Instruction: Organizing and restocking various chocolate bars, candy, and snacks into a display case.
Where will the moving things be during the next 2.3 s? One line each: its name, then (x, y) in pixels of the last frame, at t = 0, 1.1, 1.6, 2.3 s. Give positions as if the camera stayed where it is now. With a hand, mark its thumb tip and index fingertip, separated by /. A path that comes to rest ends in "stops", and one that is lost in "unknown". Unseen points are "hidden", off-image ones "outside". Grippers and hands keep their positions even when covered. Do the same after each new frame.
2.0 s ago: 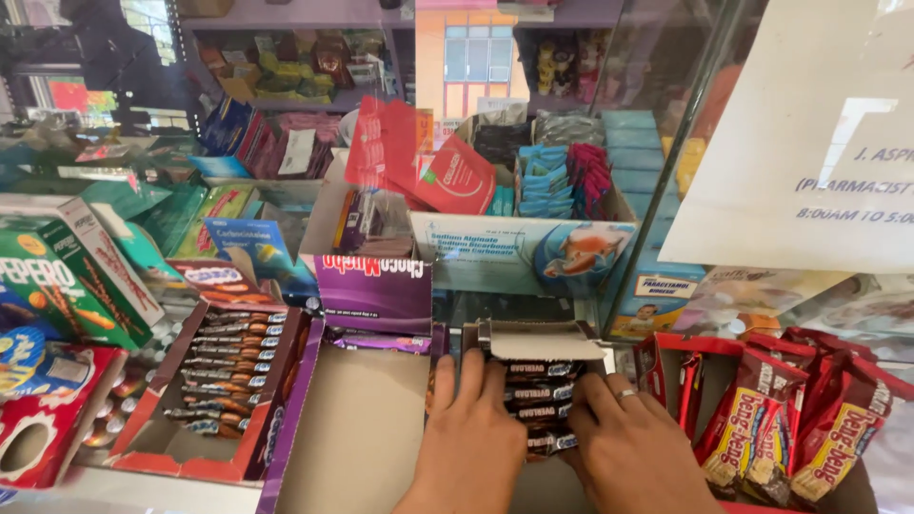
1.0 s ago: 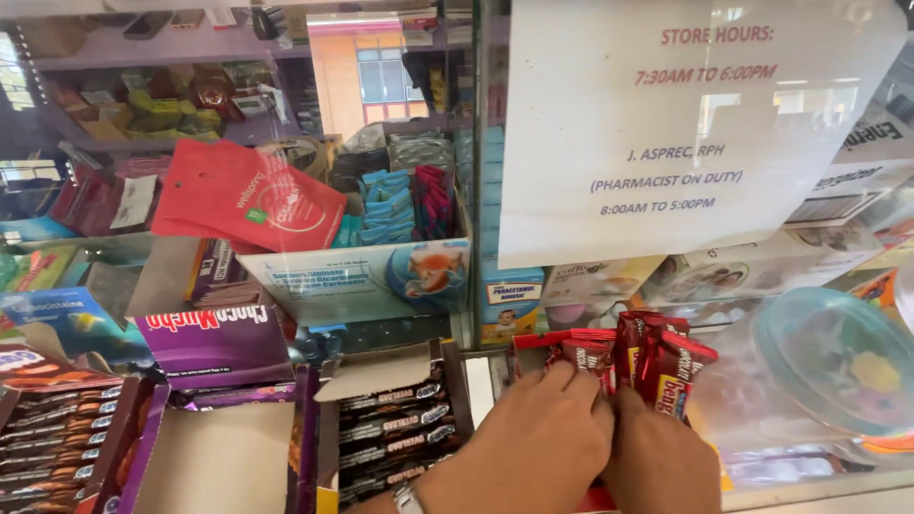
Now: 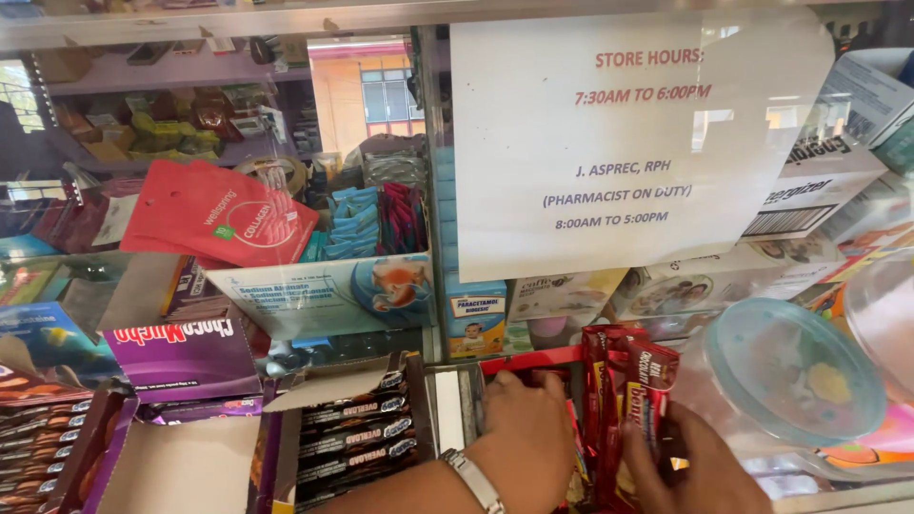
bunch of red Beng-Beng chocolate bars: (626, 400) (598, 401) (598, 403) (605, 380)
red Beng-Beng display box: (557, 433) (557, 433) (530, 437) (525, 445)
left hand: (556, 434)/(539, 385) (585, 434)/(604, 386) (578, 497)/(571, 395) (543, 469)/(581, 387)
right hand: (625, 435)/(668, 407) (617, 404)/(608, 379) (616, 394)/(600, 368) (638, 380)/(619, 349)

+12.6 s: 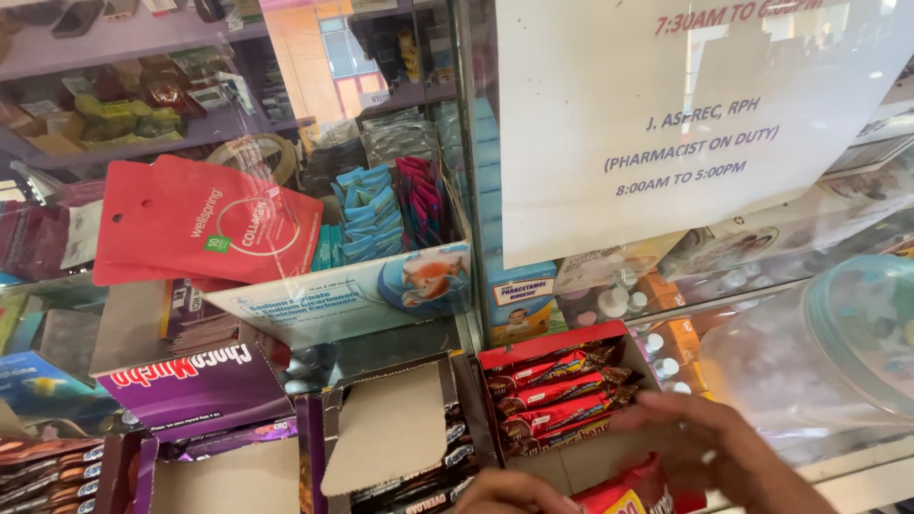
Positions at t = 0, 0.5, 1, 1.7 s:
single red Beng-Beng chocolate bar: (631, 493) (734, 425) (572, 460) (583, 456)
right hand: (686, 494)/(673, 407) (677, 471)/(655, 427) (621, 471)/(600, 431) (649, 489)/(663, 466)

